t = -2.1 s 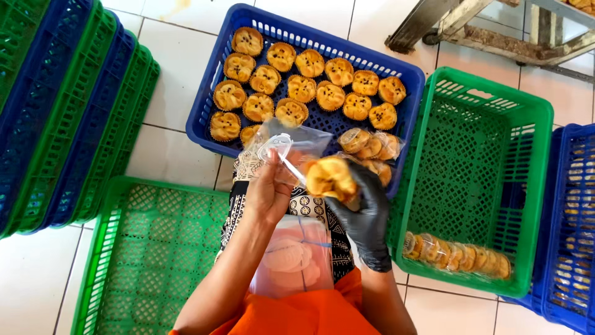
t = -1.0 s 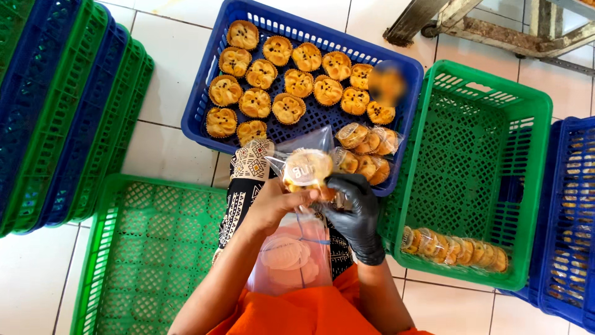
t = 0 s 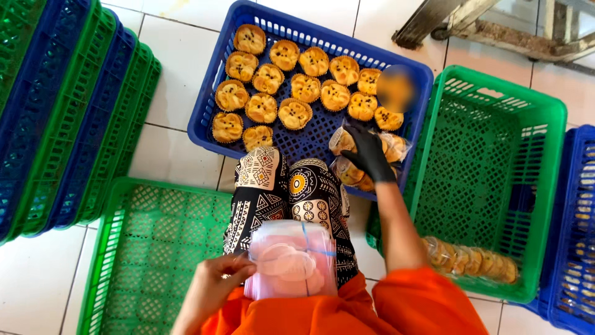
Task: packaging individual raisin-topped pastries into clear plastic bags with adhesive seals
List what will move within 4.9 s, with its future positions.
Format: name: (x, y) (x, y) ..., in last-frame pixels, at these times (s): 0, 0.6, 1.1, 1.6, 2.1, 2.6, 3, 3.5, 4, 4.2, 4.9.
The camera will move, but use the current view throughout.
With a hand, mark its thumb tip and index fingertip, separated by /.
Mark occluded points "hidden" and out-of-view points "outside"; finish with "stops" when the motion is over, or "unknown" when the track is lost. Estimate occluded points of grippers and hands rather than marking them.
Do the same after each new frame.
raisin-topped pastry: (295, 114) (295, 114) (292, 109) (335, 119) (324, 173) (312, 178) stops
clear plastic bag with logo: hidden (309, 174) (258, 132) (267, 131) (293, 152) (295, 154) (293, 154) (296, 155) (298, 155) (302, 157) (301, 159)
left hand: (253, 271)/(254, 272) (299, 185)/(304, 197) (247, 137)/(252, 143) (258, 135)/(264, 137) (283, 160)/(287, 163) (302, 163)/(305, 165) (304, 165)/(306, 166) (305, 168)/(306, 168) (312, 176)/(310, 168) (318, 184)/(313, 171) (312, 183)/(309, 169)
right hand: (340, 152)/(343, 125) (316, 191)/(321, 183) (299, 117)/(298, 98) (331, 134)/(352, 111) (322, 191)/(343, 160) (306, 194)/(329, 170) (303, 189)/(328, 161) (303, 192)/(326, 164) (303, 191)/(339, 172) (300, 192)/(336, 159) (308, 194)/(320, 173)

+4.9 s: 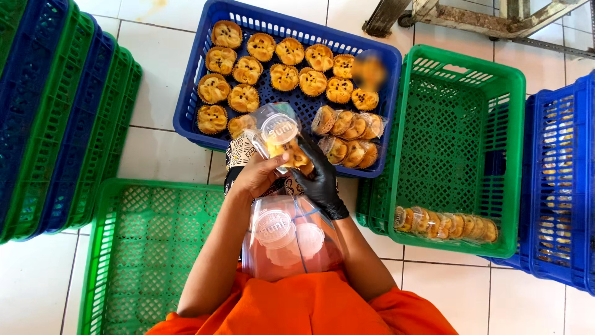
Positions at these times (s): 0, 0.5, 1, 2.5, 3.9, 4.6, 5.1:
raisin-topped pastry: (289, 151) (288, 126) (283, 136) hidden (312, 119) stops
raisin-topped pastry: (241, 127) (241, 127) (241, 127) hidden (250, 81) (272, 106) (273, 124)
clear plastic bag with logo: (281, 134) (286, 119) (283, 128) hidden (311, 118) stops
clear plastic bag with logo: hidden hidden hidden (230, 119) (191, 106) (243, 98) (262, 104)
left hand: (292, 154)/(290, 145) (267, 116)/(268, 115) (296, 136)/(275, 116) (219, 128)/(231, 129) (174, 106)/(183, 106) (231, 104)/(240, 109) (275, 122)/(273, 123)
right hand: (289, 163)/(297, 141) (294, 138)/(304, 124) (289, 132)/(302, 102) (262, 104)/(259, 99) (249, 100)/(255, 68) (274, 121)/(282, 94) (278, 128)/(298, 73)

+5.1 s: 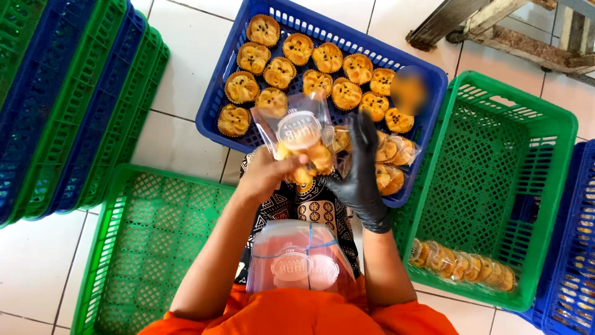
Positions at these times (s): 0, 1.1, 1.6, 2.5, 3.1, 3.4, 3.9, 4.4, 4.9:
raisin-topped pastry: (307, 158) (326, 140) (323, 137) (317, 132) stops
raisin-topped pastry: (271, 102) (271, 102) (266, 113) (354, 161) (377, 154) (342, 157) (338, 163) (310, 158) (304, 117)
clear plastic bag with logo: (297, 133) (325, 139) (322, 136) (317, 130) stops
clear plastic bag with logo: hidden hidden hidden (282, 130) (279, 134) (285, 143) (296, 139) (301, 145) (300, 117)
left hand: (309, 155)/(305, 151) (273, 270)/(248, 269) (223, 262)/(238, 261) (286, 141)/(292, 143) (273, 139)/(283, 143) (280, 136)/(293, 138) (304, 150)/(307, 160) (319, 168)/(315, 169) (286, 216)/(276, 200)
right hand: (312, 167)/(348, 117) (307, 127)/(299, 119) (269, 127)/(266, 105) (336, 172)/(372, 142) (359, 159)/(402, 140) (331, 168)/(356, 143) (328, 178)/(357, 147) (311, 184)/(314, 155) (303, 125)/(308, 117)

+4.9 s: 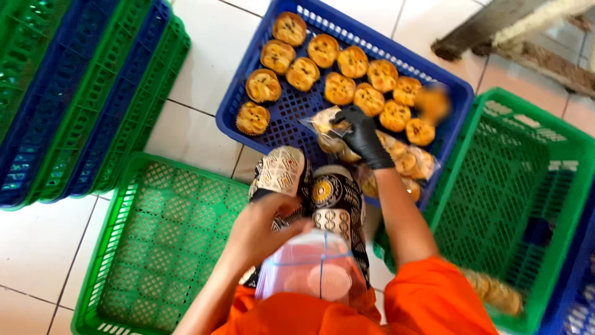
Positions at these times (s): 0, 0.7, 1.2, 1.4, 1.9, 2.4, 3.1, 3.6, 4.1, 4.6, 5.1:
raisin-topped pastry: (330, 124) (318, 133) (310, 139) stops
raisin-topped pastry: (253, 119) (246, 120) (292, 105) (363, 147) (408, 208) (410, 221) (359, 250) (377, 218) (385, 220) (400, 220) (353, 206)
clear plastic bag with logo: (326, 124) (316, 133) (310, 138) stops
clear plastic bag with logo: hidden hidden hidden hidden hidden (316, 243) (340, 202) (329, 171) (313, 161) (316, 174) (312, 171)
rubber-banded stack of plastic bags: (311, 268) (311, 268) (311, 268) (311, 268) (313, 270) (315, 272) (318, 281) stops
left hand: (308, 227)/(298, 208) (272, 282)/(242, 275) (289, 290)/(265, 241) (289, 254)/(288, 242) (308, 247)/(310, 244) (305, 223)/(310, 220) (325, 196)/(331, 186) (306, 218)/(255, 171) (312, 178)/(314, 187) (303, 170)/(308, 171) (345, 188)/(342, 180)
right hand: (327, 132)/(333, 124) (248, 112)/(233, 104) (287, 123)/(294, 86) (352, 159)/(373, 127) (391, 219)/(425, 193) (389, 232)/(431, 203) (331, 258)/(384, 202) (367, 237)/(375, 196) (353, 234)/(402, 195) (375, 209)/(434, 202) (342, 225)/(369, 194)

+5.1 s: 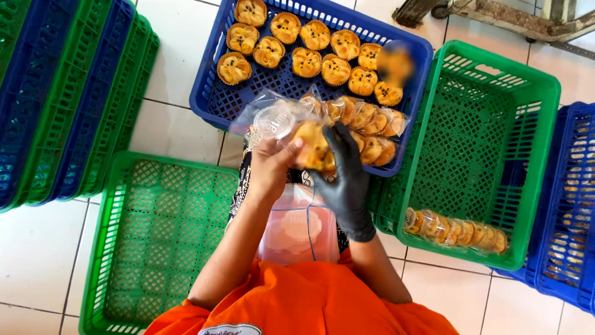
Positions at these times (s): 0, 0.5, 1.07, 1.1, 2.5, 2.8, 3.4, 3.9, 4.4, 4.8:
raisin-topped pastry: (314, 146) (309, 154) (291, 151) (290, 148) (331, 140) hidden hidden hidden hidden hidden
clear plastic bag with logo: (276, 124) (283, 123) (289, 144) (288, 142) (330, 139) hidden hidden hidden hidden hidden
rubber-banded stack of plastic bags: (297, 226) (297, 226) (297, 226) (297, 226) (283, 220) (290, 226) (294, 236) stops
left hand: (308, 135)/(306, 130) (317, 157)/(313, 146) (299, 150)/(294, 152) (306, 153)/(297, 154) (267, 209)/(264, 197) (269, 225)/(263, 207) (272, 220)/(268, 217) (278, 211)/(272, 192) (296, 205)/(299, 193) (286, 191)/(291, 182)
right hand: (310, 169)/(324, 129) (298, 176)/(318, 137) (297, 173)/(303, 139) (297, 170)/(297, 143) (335, 151)/(322, 130) (291, 195)/(287, 171) (306, 227)/(312, 200) (319, 202)/(321, 202) (304, 208)/(317, 193) (305, 207)/(316, 190)

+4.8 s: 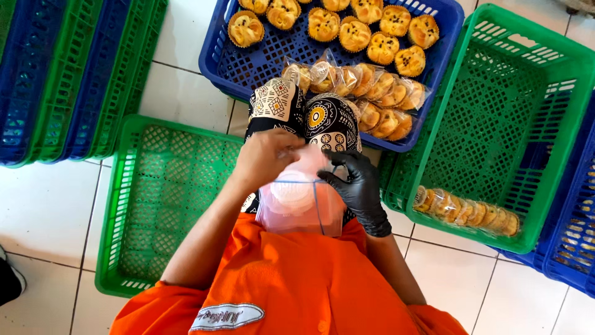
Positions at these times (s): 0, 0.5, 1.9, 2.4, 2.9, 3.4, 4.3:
rubber-banded stack of plastic bags: (300, 197) (300, 200) (304, 201) (302, 199) (300, 198) (299, 197) (284, 195)
thin bunch of plastic bags: hidden hidden hidden hidden (298, 167) (284, 119) (317, 179)
left hand: (295, 155)/(300, 147) (298, 182)/(292, 174) (296, 188)/(293, 178) (294, 185)/(294, 188) (285, 162)/(288, 157) (254, 115)/(249, 111) (208, 164)/(219, 142)
right hand: (314, 172)/(326, 156) (313, 178)/(313, 176) (312, 186)/(316, 166) (317, 189)/(316, 165) (323, 186)/(328, 164) (330, 190)/(333, 183) (320, 180)/(326, 138)

